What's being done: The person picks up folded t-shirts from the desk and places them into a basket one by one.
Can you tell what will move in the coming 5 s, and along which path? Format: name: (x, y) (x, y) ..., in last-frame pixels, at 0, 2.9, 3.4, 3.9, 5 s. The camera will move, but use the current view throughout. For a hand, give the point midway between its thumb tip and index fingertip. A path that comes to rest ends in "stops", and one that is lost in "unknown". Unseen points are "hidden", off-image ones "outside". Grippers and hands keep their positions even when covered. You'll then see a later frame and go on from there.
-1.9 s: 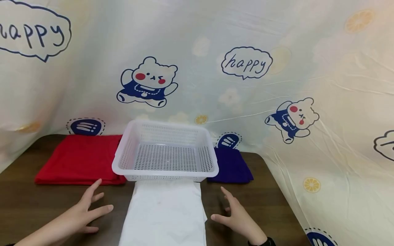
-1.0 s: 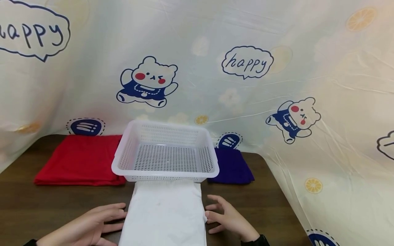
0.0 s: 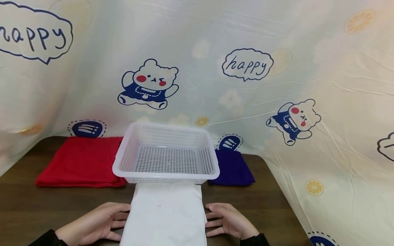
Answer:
folded white t-shirt: (166, 217) (165, 214) (165, 213) (163, 211) (162, 206)
right hand: (201, 208) (179, 207) (181, 207) (181, 205) (186, 194)

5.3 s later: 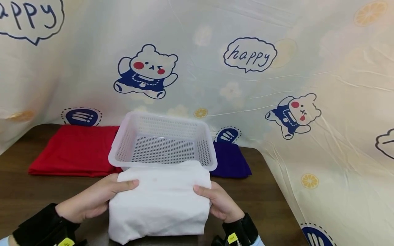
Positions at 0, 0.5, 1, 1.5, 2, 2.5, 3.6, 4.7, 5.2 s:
folded white t-shirt: (160, 196) (160, 188) (161, 174) (167, 162) (171, 147) (173, 135) (169, 132) (168, 140) (167, 141)
left hand: (134, 179) (132, 172) (133, 160) (138, 149) (144, 135) (146, 120) (145, 116) (142, 133) (142, 133)
right hand: (186, 185) (186, 179) (185, 168) (190, 156) (194, 143) (194, 133) (191, 128) (185, 140) (186, 139)

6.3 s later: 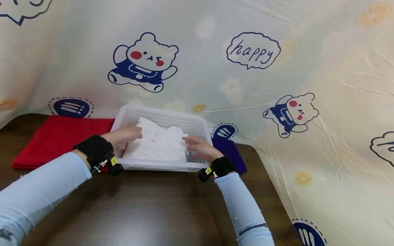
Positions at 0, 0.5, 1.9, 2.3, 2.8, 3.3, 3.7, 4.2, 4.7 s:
left hand: (134, 134) (134, 142) (136, 143) (136, 143) (135, 144) (136, 141) (140, 128) (126, 120) (106, 119)
right hand: (179, 143) (176, 153) (174, 137) (171, 133) (176, 136) (193, 125) (198, 135) (199, 140) (199, 140)

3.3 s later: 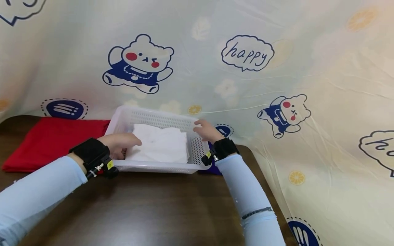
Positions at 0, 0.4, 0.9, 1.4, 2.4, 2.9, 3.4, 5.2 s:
folded red t-shirt: (58, 145) (58, 145) (58, 145) (58, 145) (58, 145) (62, 145) hidden (58, 157)
left hand: (131, 143) (136, 129) (121, 121) (101, 120) (90, 126) (86, 136) unknown
right hand: (188, 126) (194, 136) (195, 141) stops

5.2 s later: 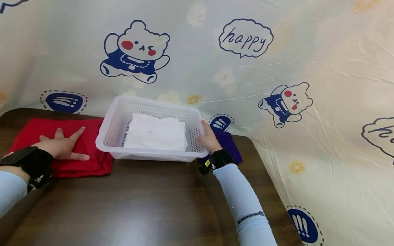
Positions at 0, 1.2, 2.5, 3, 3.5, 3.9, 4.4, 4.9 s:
folded red t-shirt: (60, 148) (61, 156) (69, 173) (74, 178) (77, 183) (81, 190) (84, 194) (100, 199)
left hand: (77, 145) (75, 150) (82, 166) (86, 169) (91, 174) (93, 183) (97, 187) (113, 193)

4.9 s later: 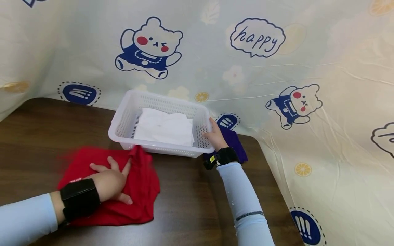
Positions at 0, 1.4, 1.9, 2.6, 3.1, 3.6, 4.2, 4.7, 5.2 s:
folded red t-shirt: (111, 187) (155, 188) (158, 188) (157, 188) stops
left hand: (122, 183) (165, 183) (169, 183) (162, 183) (143, 181) (130, 174) (120, 170) (114, 170) (116, 169)
right hand: (201, 125) (200, 126) (200, 125) (200, 126) (200, 126) (202, 126) (208, 142) (204, 170) (202, 175)

